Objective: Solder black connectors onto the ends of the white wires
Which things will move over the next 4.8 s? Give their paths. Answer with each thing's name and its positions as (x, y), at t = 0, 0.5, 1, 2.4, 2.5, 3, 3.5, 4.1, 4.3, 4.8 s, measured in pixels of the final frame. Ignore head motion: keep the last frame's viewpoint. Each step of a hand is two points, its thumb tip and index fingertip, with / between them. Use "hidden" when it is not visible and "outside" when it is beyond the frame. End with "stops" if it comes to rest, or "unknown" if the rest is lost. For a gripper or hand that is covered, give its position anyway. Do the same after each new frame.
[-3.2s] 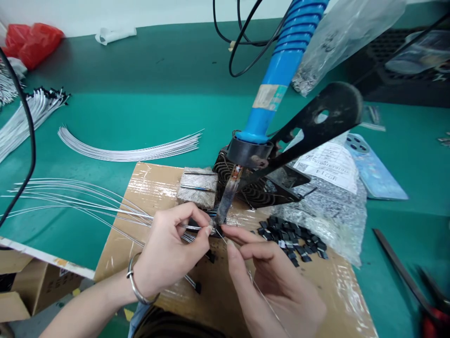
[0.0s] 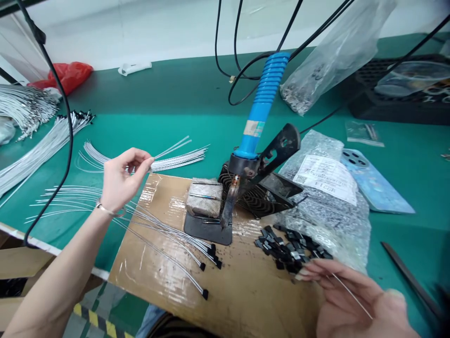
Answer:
thin solder wire: (345, 286) (255, 300) (255, 300) (260, 290) stops
small bunch of white wires: (137, 166) (141, 212) (142, 221) (130, 224) (130, 224) (131, 223) (132, 223) (131, 222) (132, 222) (132, 227)
left hand: (151, 161)/(151, 166) (174, 248)/(165, 252) (199, 270)/(201, 261) (213, 257)/(207, 267) (213, 257)/(207, 267) (212, 260)/(209, 274) (212, 259)/(211, 273) (209, 256)/(210, 271) (208, 255)/(210, 273) (211, 249)/(209, 264)
right hand: (375, 282)/(329, 271) (232, 287)/(231, 300) (225, 273)/(227, 297) (223, 259)/(215, 265) (223, 259)/(215, 267) (224, 261)/(220, 274) (226, 260)/(220, 275) (227, 259)/(219, 272) (228, 258)/(219, 270) (229, 254)/(216, 254)

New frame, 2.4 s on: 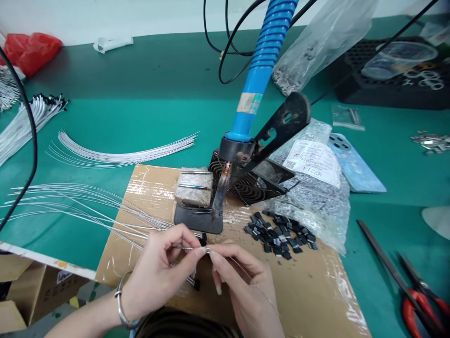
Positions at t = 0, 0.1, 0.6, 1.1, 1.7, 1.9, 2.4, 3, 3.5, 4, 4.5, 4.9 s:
right hand: (213, 250)/(205, 255) (213, 250)/(206, 257) (214, 252)/(210, 264) (216, 251)/(211, 265) (217, 250)/(209, 262) (219, 248)/(209, 261) (219, 245)/(206, 245) (212, 248)/(204, 246) (212, 249)/(204, 252) (216, 250)/(209, 263) stops

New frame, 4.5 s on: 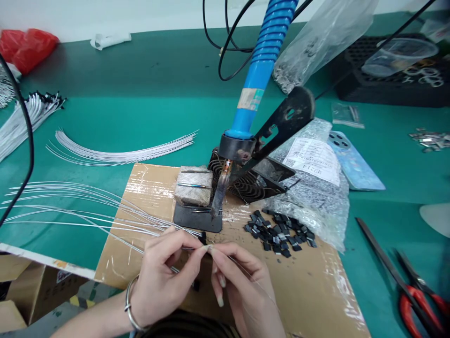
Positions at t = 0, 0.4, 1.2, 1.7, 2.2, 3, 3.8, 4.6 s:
thin solder wire: (250, 274) (249, 274) (249, 275) (249, 279) (293, 279) (277, 280) (278, 286) (260, 287)
small black connector: hidden hidden hidden (247, 228) (248, 227) (239, 231) (230, 248) (213, 249)
left hand: (198, 245)/(202, 261) (198, 245)/(201, 262) (200, 246)/(202, 263) (198, 243)/(201, 259) (197, 238)/(201, 245) (197, 238)/(200, 248) (201, 242)/(202, 252) (206, 246)/(204, 255)
right hand: (215, 247)/(207, 258) (214, 248)/(207, 259) (216, 251)/(207, 257) (213, 247)/(205, 254) (255, 234)/(251, 230) (244, 235)/(242, 236) (230, 243)/(225, 240) (217, 246)/(210, 241)

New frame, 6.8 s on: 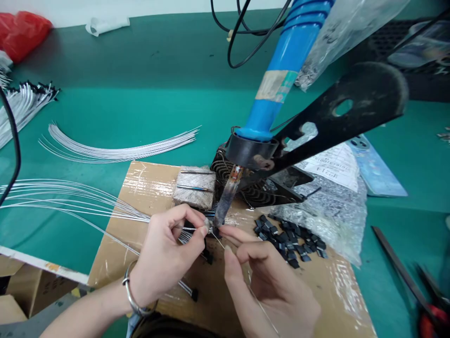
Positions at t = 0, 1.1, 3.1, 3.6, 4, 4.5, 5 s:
right hand: (225, 250)/(232, 267) (226, 250)/(232, 267) (222, 252)/(227, 265) (221, 250)/(227, 264) (221, 252)/(226, 266) (221, 248)/(224, 261) (221, 252)/(227, 266)

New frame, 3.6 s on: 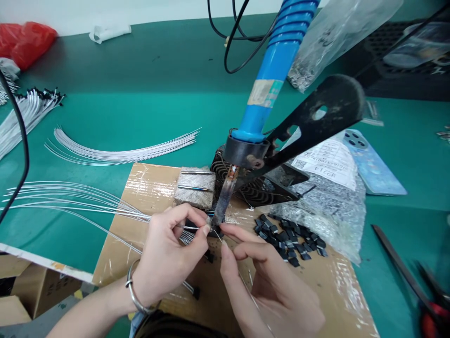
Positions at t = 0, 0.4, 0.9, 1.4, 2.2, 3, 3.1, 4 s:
thin solder wire: (245, 285) (245, 286) (245, 286) (246, 287) (272, 288) (250, 292) stops
right hand: (221, 248)/(227, 262) (222, 250)/(226, 263) (221, 246)/(225, 258) (222, 250)/(227, 263) (252, 249)/(249, 268) (227, 253)/(231, 270) stops

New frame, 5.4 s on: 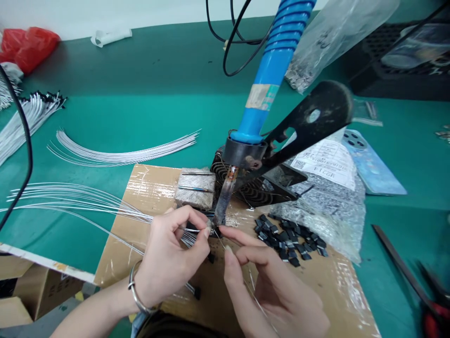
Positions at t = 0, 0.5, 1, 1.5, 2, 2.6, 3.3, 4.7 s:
thin solder wire: (250, 291) (250, 291) (250, 291) (250, 291) (251, 293) (252, 293) (291, 285) (354, 285)
small black connector: (217, 231) (216, 231) (216, 232) (216, 232) (216, 231) (216, 231) (212, 233) (205, 243)
left hand: (204, 227)/(207, 238) (204, 228)/(207, 239) (202, 228)/(207, 240) (203, 228)/(206, 237) (205, 228)/(206, 235) (205, 228)/(207, 237) (203, 231)/(202, 238) (164, 205)/(172, 204)
right hand: (225, 253)/(230, 269) (226, 252)/(230, 267) (226, 252)/(229, 265) (228, 252)/(230, 267) (228, 252)/(230, 269) (229, 254)/(232, 272) (261, 242)/(264, 255) (385, 277)/(316, 256)

